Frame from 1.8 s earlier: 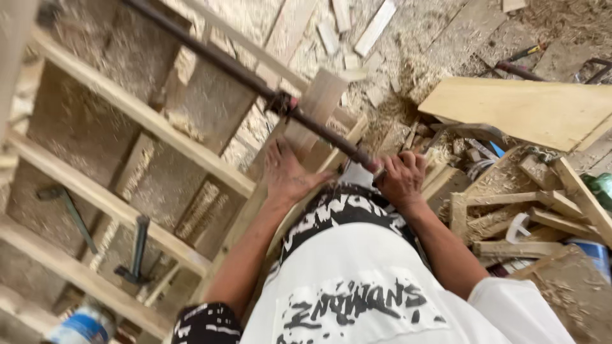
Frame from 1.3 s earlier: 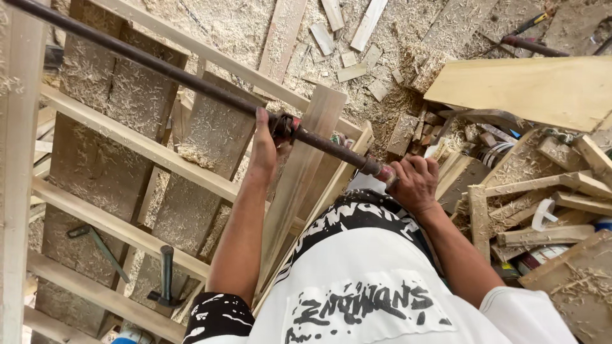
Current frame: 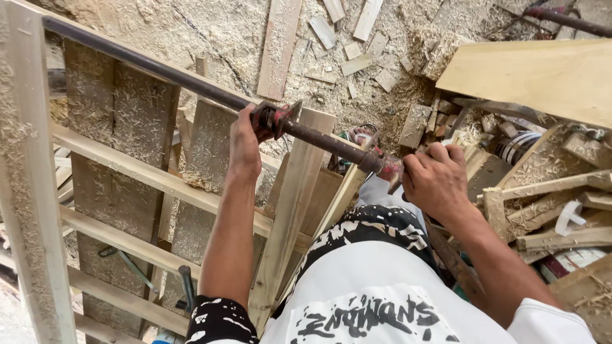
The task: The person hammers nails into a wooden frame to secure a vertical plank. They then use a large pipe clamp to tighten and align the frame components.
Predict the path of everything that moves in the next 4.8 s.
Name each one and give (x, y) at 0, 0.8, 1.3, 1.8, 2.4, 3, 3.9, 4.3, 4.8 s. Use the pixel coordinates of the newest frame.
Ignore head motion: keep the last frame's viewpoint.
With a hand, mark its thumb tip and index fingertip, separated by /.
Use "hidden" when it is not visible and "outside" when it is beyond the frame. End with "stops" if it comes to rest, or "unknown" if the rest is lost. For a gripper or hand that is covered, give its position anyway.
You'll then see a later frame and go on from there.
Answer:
long pipe clamp with red jaws: (270, 118) (283, 116) (292, 111) (296, 100) (297, 108) stops
left hand: (246, 104)/(266, 122) (263, 103)/(281, 119) (273, 96)/(297, 111) (274, 87)/(306, 106) (278, 96)/(306, 111) (275, 94)/(280, 112) (361, 146)/(348, 138) stops
right hand: (402, 168)/(409, 166) (414, 174)/(418, 171) (413, 183)/(415, 180) (407, 168)/(409, 158) (392, 184)/(405, 150) (389, 186)/(395, 155) (426, 184)/(419, 162) (429, 183)/(419, 168) (415, 189)/(450, 158)

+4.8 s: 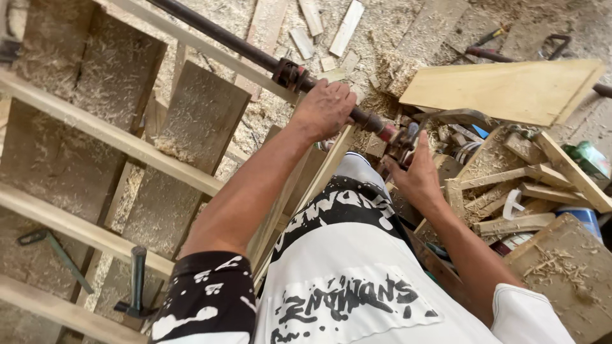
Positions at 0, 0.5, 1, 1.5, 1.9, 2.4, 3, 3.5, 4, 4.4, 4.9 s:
long pipe clamp with red jaws: (289, 75) (289, 77) (287, 77) (284, 76) (283, 77) (280, 76) (281, 77) (276, 75) (273, 43) (282, 43) (289, 53)
left hand: (351, 116)/(340, 109) (352, 120)/(341, 108) (352, 124)/(341, 107) (350, 125)/(342, 100) (350, 97)/(343, 97) (293, 40)/(301, 49) (268, 34)/(255, 59) (260, 30)/(245, 57) outside/(224, 22) (267, 10)/(235, 28) (275, 26)/(244, 41)
right hand: (395, 162)/(425, 135) (399, 158)/(411, 149) (408, 149)/(402, 145) (410, 135)/(398, 138) (404, 135)/(397, 135) (399, 137)/(392, 137) (400, 137)/(390, 135) (390, 134)/(389, 126) (393, 138)/(389, 127) (393, 141)/(390, 132) (392, 150)/(392, 146)

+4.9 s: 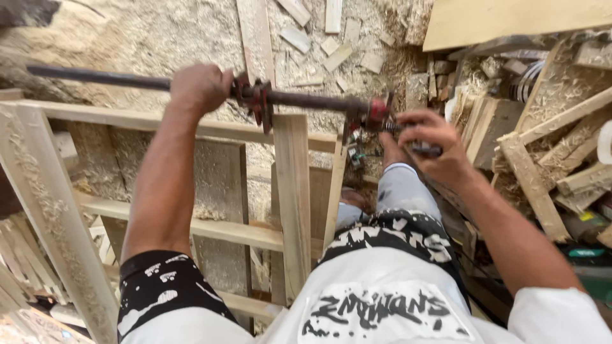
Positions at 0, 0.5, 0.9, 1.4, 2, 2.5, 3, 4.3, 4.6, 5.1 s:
long pipe clamp with red jaws: (251, 94) (256, 101) (258, 102) (262, 100) (267, 102) (264, 101) (265, 100) (265, 102) (267, 101) (309, 112)
left hand: (234, 69)/(213, 99) (237, 77)/(222, 104) (241, 77)/(223, 101) (245, 72)/(229, 102) (270, 69)/(250, 103) (284, 76)/(256, 100) (284, 72)/(252, 95) (284, 73)/(255, 97) (284, 77)/(256, 98) (320, 101)/(313, 123)
right hand: (403, 140)/(398, 138) (412, 144)/(407, 141) (400, 168)/(399, 159) (421, 115)/(414, 124) (418, 124)/(414, 138) (414, 133)/(411, 121) (404, 168)/(408, 127) (420, 122)/(423, 138) (417, 117)/(409, 139) (388, 144)/(384, 154)

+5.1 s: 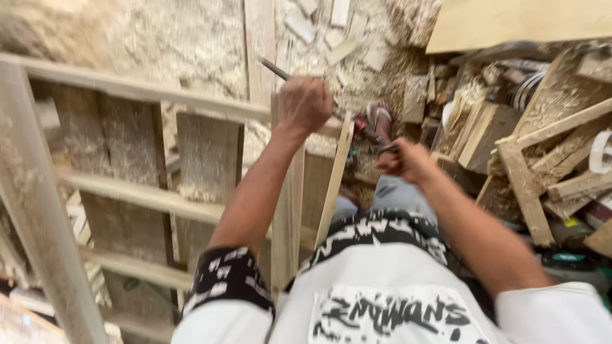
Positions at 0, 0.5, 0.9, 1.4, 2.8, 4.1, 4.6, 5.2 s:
long pipe clamp with red jaws: (316, 96) (349, 59) (318, 59) (275, 67) outside (247, 50) (219, 90) (210, 114)
left hand: (330, 84)/(321, 106) (317, 83)/(311, 92) (287, 65)/(291, 59) (288, 48)/(282, 40) outside (380, 172)/(387, 154) (397, 184)/(404, 184) (401, 174)/(418, 144)
right hand: (390, 137)/(385, 147) (406, 59)/(399, 65) (344, 66)/(343, 62) (310, 36)/(309, 40) outside (271, 30)/(263, 60) (231, 61)/(229, 92) (214, 87)/(222, 114)

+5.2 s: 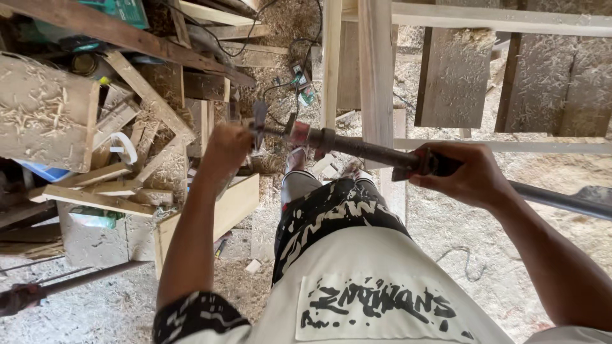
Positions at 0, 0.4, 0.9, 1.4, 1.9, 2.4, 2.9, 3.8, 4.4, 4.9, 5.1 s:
long pipe clamp with red jaws: (423, 163) (423, 170) (428, 155) (428, 163) (415, 169) (398, 172) (395, 176) (396, 175) (398, 177) (399, 175) (398, 170)
left hand: (257, 122)/(251, 148) (253, 114)/(247, 136) (268, 155)/(257, 181) (278, 139)/(265, 171) (280, 168)/(265, 194) (256, 180)/(247, 206) (304, 103)/(295, 120) (316, 112)/(320, 115) (342, 143)/(315, 142) (322, 189)/(308, 149) (323, 195)/(309, 155)
right hand: (416, 184)/(413, 161) (416, 189)/(414, 172) (414, 173)/(414, 144) (413, 180)/(412, 154) (404, 186)/(406, 161) (390, 189)/(390, 159) (390, 193)/(389, 162) (391, 187)/(384, 172) (389, 190)/(391, 163) (390, 190)/(392, 162) (392, 186)/(392, 158)

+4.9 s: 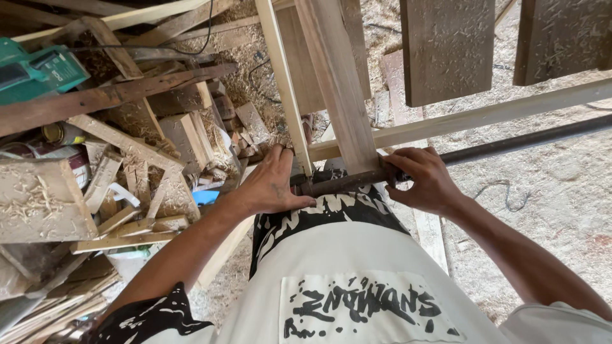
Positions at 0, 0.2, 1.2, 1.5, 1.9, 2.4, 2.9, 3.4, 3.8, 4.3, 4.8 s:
long pipe clamp with red jaws: (394, 172) (393, 166) (395, 165) (398, 166) (398, 165) (399, 166) (390, 165) (388, 166) (385, 166) (383, 168) (367, 169)
left hand: (311, 206)/(290, 161) (315, 210)/(293, 168) (321, 204)/(297, 169) (317, 205)/(291, 175) (306, 178)/(304, 187) (314, 203)/(315, 193) (303, 204)/(282, 162) (297, 137)/(290, 148) (297, 139)/(271, 158) (293, 144)/(273, 164) (290, 175)/(285, 147)
right hand: (387, 187)/(385, 157) (389, 181)/(384, 152) (403, 181)/(399, 155) (396, 174)/(393, 154) (396, 172)/(392, 153) (399, 174)/(394, 155) (385, 171)/(385, 155) (384, 174)/(380, 157) (381, 178)/(378, 156) (380, 179)/(376, 155) (367, 183)/(371, 174)

